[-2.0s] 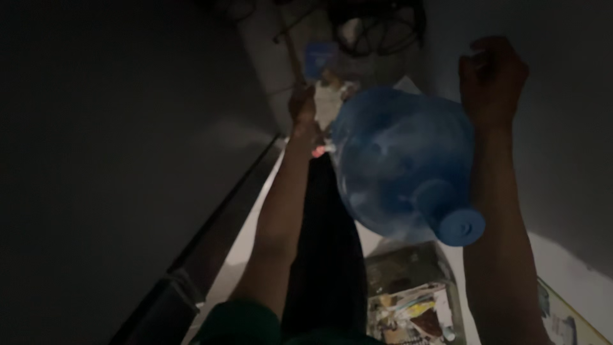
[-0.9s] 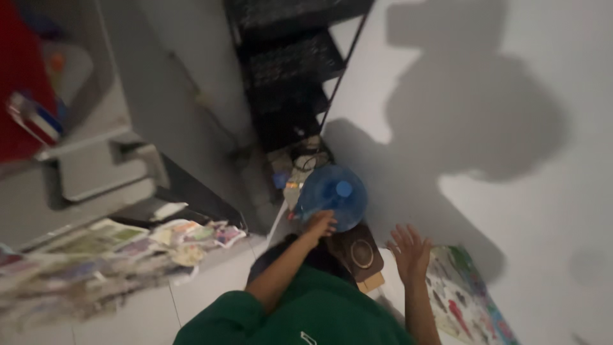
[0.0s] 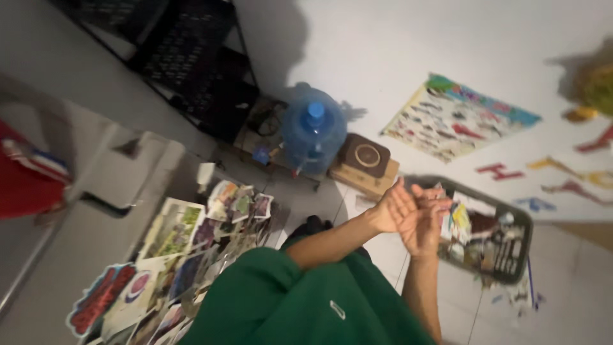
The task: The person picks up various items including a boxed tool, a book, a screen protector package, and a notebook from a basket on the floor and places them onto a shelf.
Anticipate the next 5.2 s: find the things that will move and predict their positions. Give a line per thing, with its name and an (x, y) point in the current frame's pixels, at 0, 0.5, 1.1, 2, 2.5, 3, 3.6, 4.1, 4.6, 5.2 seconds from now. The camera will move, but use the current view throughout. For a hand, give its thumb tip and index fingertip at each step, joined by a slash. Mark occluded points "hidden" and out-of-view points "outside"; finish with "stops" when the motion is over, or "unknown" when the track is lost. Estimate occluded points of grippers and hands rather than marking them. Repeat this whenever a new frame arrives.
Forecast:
left hand: (402, 178)/(441, 193) (438, 214)/(470, 236) (503, 318)/(515, 341) (495, 317)/(481, 331) (503, 259)/(501, 273) (490, 202)/(497, 215) (475, 199)/(481, 210) (541, 251)/(543, 256) (608, 267)/(607, 277) (601, 258)/(596, 269)
right hand: (438, 209)/(416, 189) (469, 255)/(474, 243) outside outside outside/(540, 337) (552, 312)/(551, 308) (585, 314)/(573, 308) (594, 313)/(574, 303) outside outside

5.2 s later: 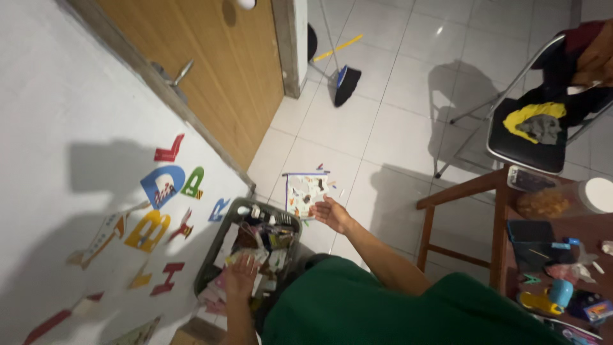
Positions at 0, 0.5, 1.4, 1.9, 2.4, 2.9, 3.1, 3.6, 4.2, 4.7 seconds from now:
red, white and black microphone box: (227, 244) (227, 244) (224, 262) (233, 244) (266, 213) (264, 215) (260, 234) (230, 344) outside outside
left hand: (226, 257)/(242, 249) (229, 294)/(235, 291) (216, 274)/(221, 270) (214, 265)/(221, 264) (233, 232)/(223, 216) (218, 257)/(195, 222) (223, 280)/(202, 251) outside outside outside
right hand: (325, 194)/(314, 203) (317, 221)/(307, 230) (244, 258)/(247, 253) (255, 234)/(259, 232) (301, 211)/(299, 197) (315, 205)/(309, 178) (304, 197)/(295, 184) (267, 279)/(255, 261) outside outside

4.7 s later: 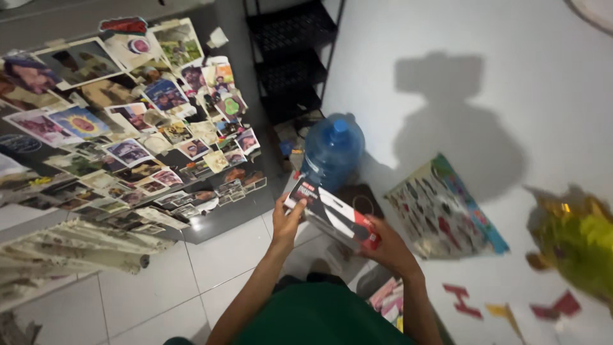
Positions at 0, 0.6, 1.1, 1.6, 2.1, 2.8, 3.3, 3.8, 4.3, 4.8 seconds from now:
red, white and black microphone box: (332, 215) (352, 89) (335, 43) (324, 59) (307, 29) outside outside outside outside outside
left hand: (303, 201)/(292, 192) (281, 165)/(280, 161) (278, 150)/(280, 151) (276, 157)/(276, 157) (273, 149)/(277, 149) (283, 117)/(287, 118) (286, 112)/(290, 113) (282, 111)/(286, 112) (282, 110)/(287, 114) (285, 113)/(290, 117)
right hand: (358, 253)/(366, 218) (376, 124)/(391, 114) (363, 79)/(369, 74) (345, 90)/(361, 75) (336, 57)/(348, 29) outside outside outside outside outside

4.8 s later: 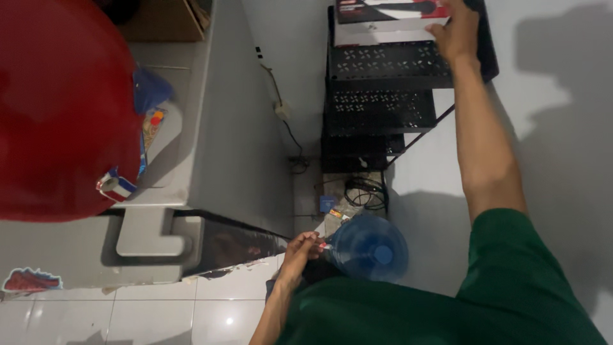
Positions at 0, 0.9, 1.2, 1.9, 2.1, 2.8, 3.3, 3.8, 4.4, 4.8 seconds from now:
left hand: (313, 235)/(319, 236) (318, 233)/(324, 234) (321, 235)/(326, 232) (310, 277)/(310, 286) (288, 308)/(283, 319) outside outside outside outside outside
right hand: (430, 29)/(441, 5) (448, 31)/outside (470, 61)/(504, 27) (460, 342)/(489, 343) outside outside outside outside outside outside

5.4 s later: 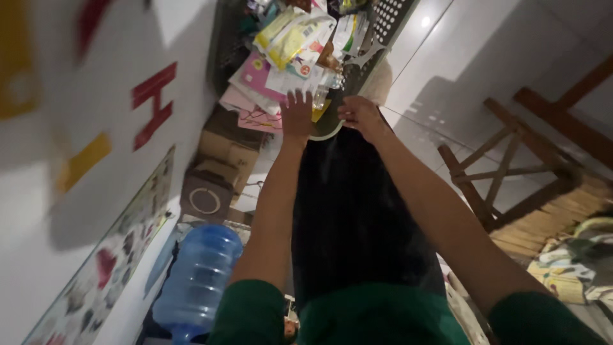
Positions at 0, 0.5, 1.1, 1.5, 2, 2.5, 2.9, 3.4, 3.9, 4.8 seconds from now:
pink book: (262, 77) (262, 77) (262, 77) (262, 77) (262, 77) (272, 78) (258, 61) (309, 151) (344, 256) outside
clear plastic packet with white label: (327, 84) (327, 84) (331, 90) (349, 92) (356, 80) (354, 72) (352, 73) (354, 73) hidden hidden
left hand: (309, 118)/(306, 99) (295, 80)/(297, 77) (324, 110)/(326, 101) (347, 112)/(346, 101) (306, 106)/(306, 104) (288, 99)/(289, 97) (268, 77)/(271, 72) (300, 189)/(304, 180) (313, 289)/(305, 251) outside
right hand: (349, 101)/(346, 101) (368, 84)/(360, 82) (349, 80)/(334, 93) (381, 64)/(364, 70) (386, 47)/(379, 47) (385, 47)/(393, 16) (373, 65)/(374, 42) (359, 118)/(362, 108) (453, 233)/(424, 183) outside

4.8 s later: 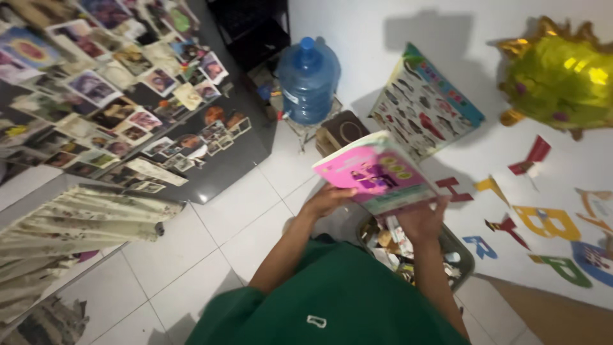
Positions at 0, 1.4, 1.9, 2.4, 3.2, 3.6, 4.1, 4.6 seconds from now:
pink book: (375, 174) (297, 111) (304, 62) (295, 34) (263, 1) outside outside outside
left hand: (354, 192)/(360, 182) (274, 133)/(271, 123) (286, 94)/(280, 91) (274, 78)/(273, 71) (239, 49)/(248, 45) (237, 46)/(249, 50) (231, 43)/(244, 51) (228, 43)/(242, 52)
right hand: (450, 196)/(417, 178) (346, 124)/(349, 113) (328, 91)/(330, 87) (321, 67)/(328, 59) (296, 38)/(299, 30) (294, 7)/(299, 1) outside outside

